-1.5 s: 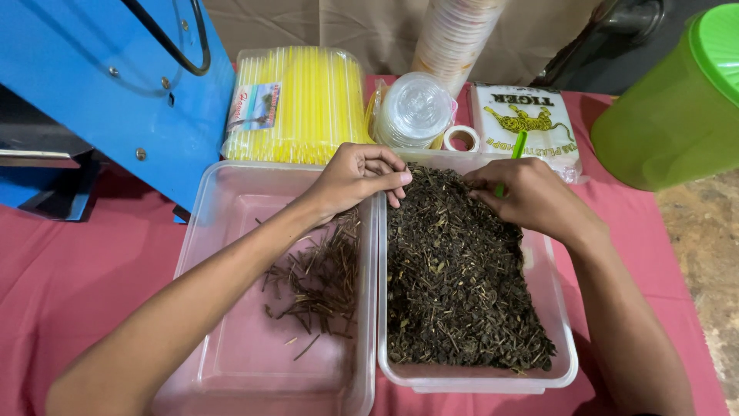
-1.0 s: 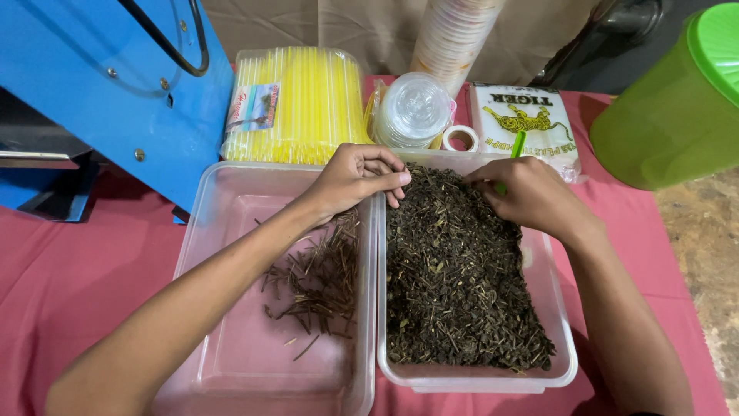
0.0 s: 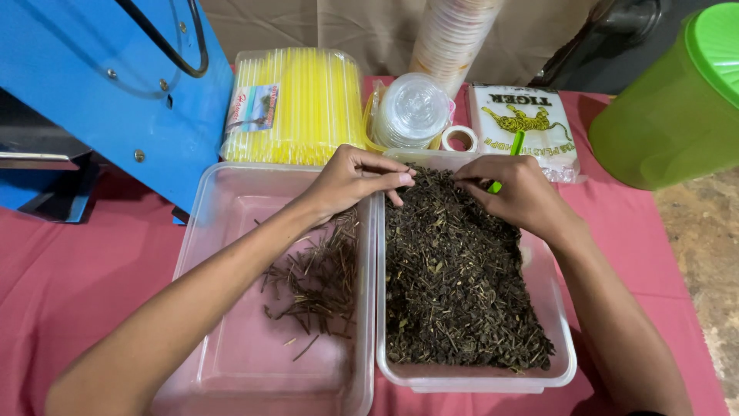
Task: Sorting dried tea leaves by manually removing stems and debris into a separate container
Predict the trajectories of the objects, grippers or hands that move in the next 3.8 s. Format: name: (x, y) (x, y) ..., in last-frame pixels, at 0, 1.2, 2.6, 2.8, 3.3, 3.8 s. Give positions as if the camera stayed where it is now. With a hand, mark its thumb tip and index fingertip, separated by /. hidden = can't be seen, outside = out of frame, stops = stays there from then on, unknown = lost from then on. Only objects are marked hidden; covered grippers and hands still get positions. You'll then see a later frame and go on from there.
left hand: (407, 180)/(412, 171) (413, 194)/(421, 183) (418, 202)/(425, 195) (417, 196)/(426, 187) (418, 205)/(426, 198) (417, 197)/(426, 190)
right hand: (464, 187)/(453, 180) (436, 191)/(428, 178) (435, 198)/(430, 184) (444, 190)/(437, 182) (438, 200)/(437, 186) (439, 196)/(433, 187)

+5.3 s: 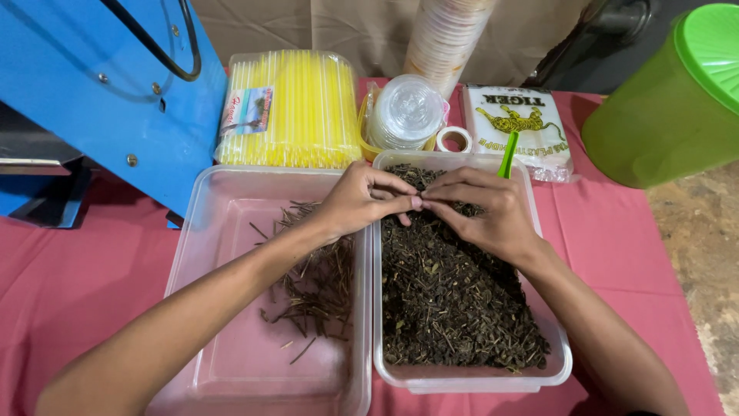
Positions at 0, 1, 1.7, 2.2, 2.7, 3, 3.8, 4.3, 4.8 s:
right hand: (425, 202)/(420, 198) (427, 202)/(420, 198) (427, 201)/(426, 197) (427, 204)/(422, 200) (425, 203)/(422, 200) (478, 184)/(470, 176) (458, 198)/(437, 178) (471, 223)/(458, 216) (462, 216)/(454, 214)

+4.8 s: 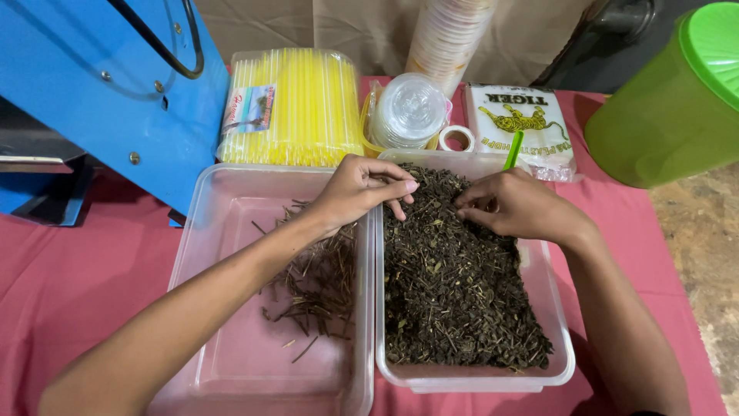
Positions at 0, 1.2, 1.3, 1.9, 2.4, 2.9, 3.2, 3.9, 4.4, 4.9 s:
left hand: (409, 189)/(418, 184) (417, 197)/(424, 189) (416, 195)/(423, 189) (414, 201)/(423, 197) (409, 194)/(419, 194) (410, 195)/(419, 192) (411, 194)/(419, 192) (417, 206)/(425, 204) (420, 209)/(427, 207) (420, 200)/(427, 198)
right hand: (465, 214)/(457, 212) (436, 205)/(435, 198) (438, 203)/(432, 201) (429, 202)/(427, 200) (471, 198)/(463, 191) (451, 204)/(448, 193) (450, 195)/(440, 184) (434, 218)/(430, 206) (433, 213)/(432, 201) (434, 205)/(432, 200)

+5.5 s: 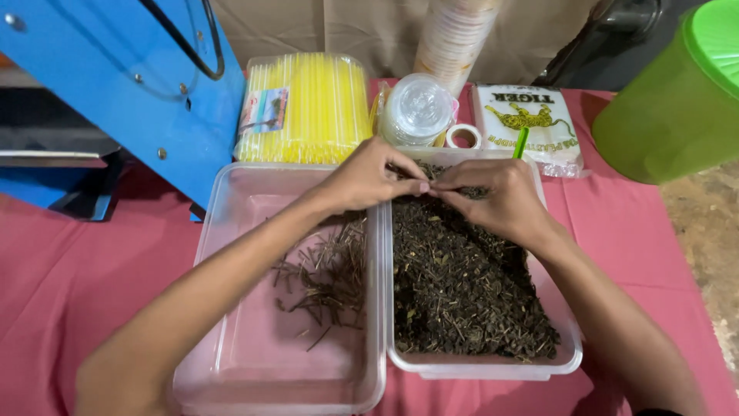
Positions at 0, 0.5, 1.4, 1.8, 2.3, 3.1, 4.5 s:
green plastic scoop: (517, 156) (517, 156) (517, 156) (517, 156) (517, 156) (517, 156) (487, 157)
thin brown tea stem: (430, 188) (348, 225) hidden hidden hidden hidden hidden
left hand: (430, 185)/(427, 181) (342, 228)/(343, 221) (410, 186)/(406, 189) (414, 183)/(410, 185) (429, 177)/(423, 179) (436, 179)/(440, 176) (430, 178)/(436, 183)
right hand: (437, 195)/(432, 192) (365, 231)/(351, 233) (454, 199)/(446, 184) (462, 176)/(450, 176) (464, 193)/(457, 188) (460, 189)/(456, 180) (482, 166)/(483, 173)

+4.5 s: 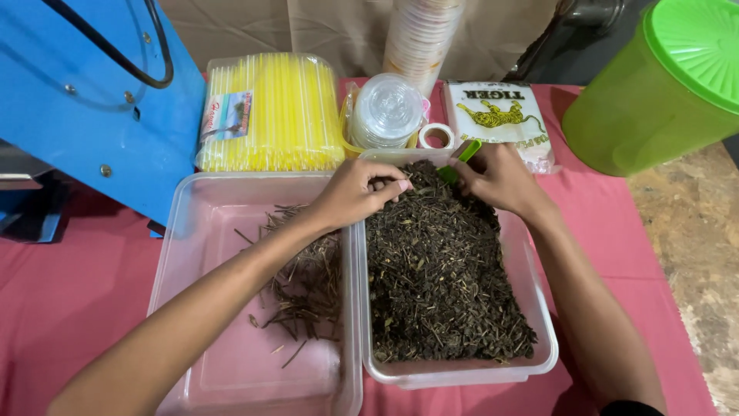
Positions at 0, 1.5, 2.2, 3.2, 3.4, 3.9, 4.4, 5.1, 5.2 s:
green plastic scoop: (458, 163) (422, 287) (470, 187) (449, 165) (448, 169) (451, 159) stops
left hand: (404, 185)/(410, 189) (394, 175)/(406, 178) (399, 179)/(404, 175) (401, 188)/(407, 187) (403, 187)/(409, 186) (402, 186)/(412, 182) stops
right hand: (456, 169)/(458, 175) (436, 294)/(420, 300) (479, 198)/(463, 190) (443, 181)/(461, 182) (455, 165)/(470, 143) (430, 205)/(426, 194) (423, 198)/(420, 184) stops

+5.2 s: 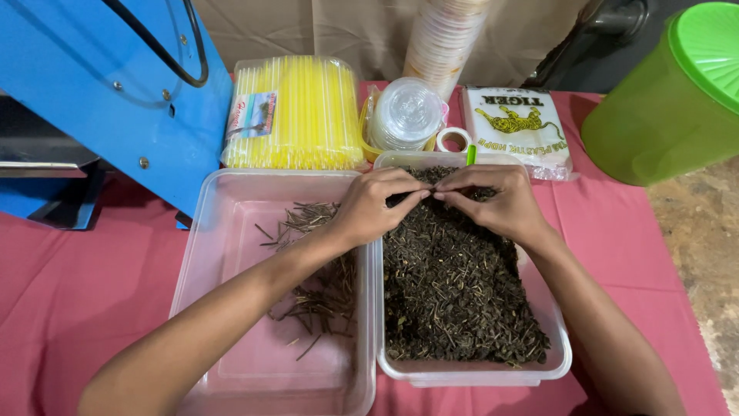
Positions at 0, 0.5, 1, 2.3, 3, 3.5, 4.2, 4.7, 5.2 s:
left hand: (424, 191)/(433, 187) (416, 189)/(423, 187) (406, 178)/(412, 172) (401, 167)/(406, 163) (410, 175)/(410, 167) stops
right hand: (441, 198)/(437, 192) (456, 186)/(455, 169) (459, 215)/(461, 199) (451, 181)/(449, 175) (523, 190)/(487, 173) (515, 226)/(507, 217) (450, 224)/(423, 209) (445, 205)/(441, 200) (425, 236)/(418, 214)

